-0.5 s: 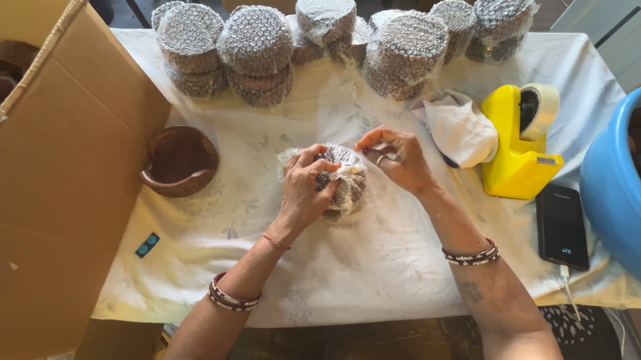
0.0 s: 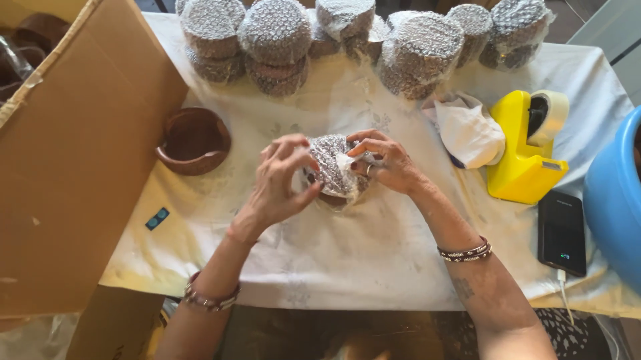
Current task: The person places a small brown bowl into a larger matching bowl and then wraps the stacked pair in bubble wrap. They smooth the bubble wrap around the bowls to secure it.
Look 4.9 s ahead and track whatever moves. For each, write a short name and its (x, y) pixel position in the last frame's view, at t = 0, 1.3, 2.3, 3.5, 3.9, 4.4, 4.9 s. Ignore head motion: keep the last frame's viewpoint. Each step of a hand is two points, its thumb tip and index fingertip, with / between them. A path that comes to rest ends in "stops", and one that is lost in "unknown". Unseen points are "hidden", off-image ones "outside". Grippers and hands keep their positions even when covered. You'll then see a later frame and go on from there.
left hand: (317, 187)/(314, 166) (339, 185)/(332, 178) (294, 162)/(289, 168) (294, 156)/(287, 147) (299, 154)/(299, 151) (339, 170)/(338, 154) (337, 170)/(345, 156)
right hand: (355, 170)/(349, 157) (352, 169)/(353, 160) (343, 178)/(351, 158) (346, 180)/(352, 159) stops

